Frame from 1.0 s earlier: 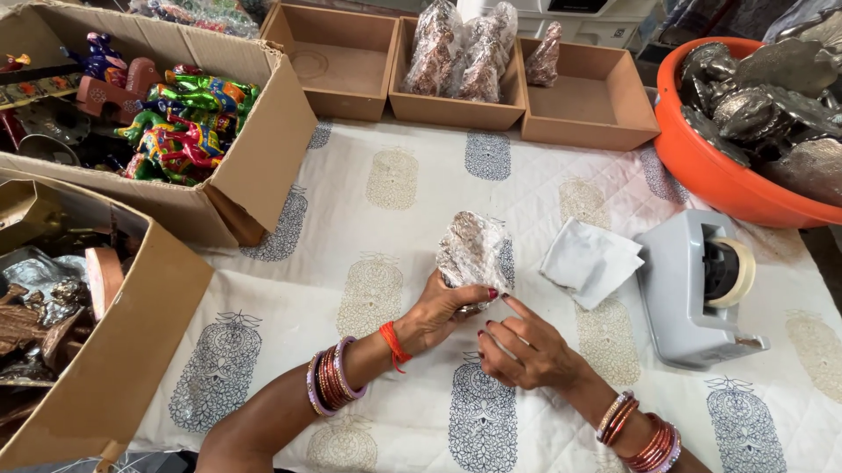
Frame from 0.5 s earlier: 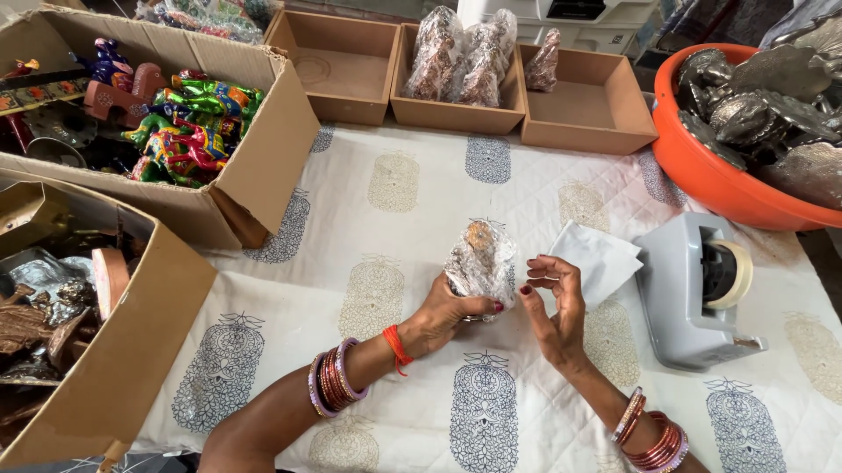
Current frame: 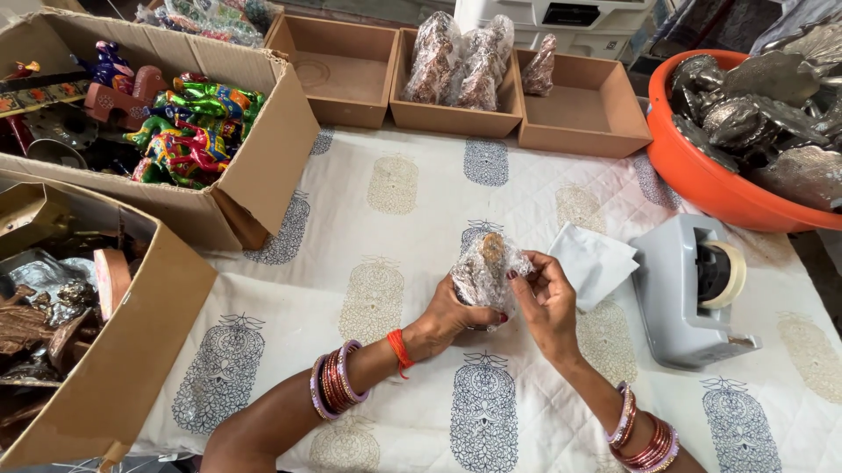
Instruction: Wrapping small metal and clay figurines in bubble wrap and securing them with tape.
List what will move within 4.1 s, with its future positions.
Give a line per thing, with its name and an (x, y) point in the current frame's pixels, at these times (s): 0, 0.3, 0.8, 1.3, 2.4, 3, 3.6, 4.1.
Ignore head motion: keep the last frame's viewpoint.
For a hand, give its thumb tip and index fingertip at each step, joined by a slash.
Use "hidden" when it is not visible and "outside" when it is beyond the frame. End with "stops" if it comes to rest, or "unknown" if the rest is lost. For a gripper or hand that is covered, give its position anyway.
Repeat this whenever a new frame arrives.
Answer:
bubble-wrapped figurine: (487, 273) (484, 276) (482, 274) (487, 282) (484, 334) (488, 318) (488, 335) (501, 286)
left hand: (499, 317)/(496, 280) (497, 316)/(493, 274) (482, 313)/(487, 265) (481, 316)/(488, 267) (487, 352)/(501, 311) (508, 341)/(490, 289) (495, 332)/(510, 293) (510, 299)/(507, 264)
right hand: (512, 279)/(523, 255) (518, 286)/(516, 273) (477, 334)/(490, 282) (527, 296)/(534, 267) (491, 337)/(466, 310) (488, 319)/(452, 271) (506, 332)/(469, 236) (840, 308)/outside

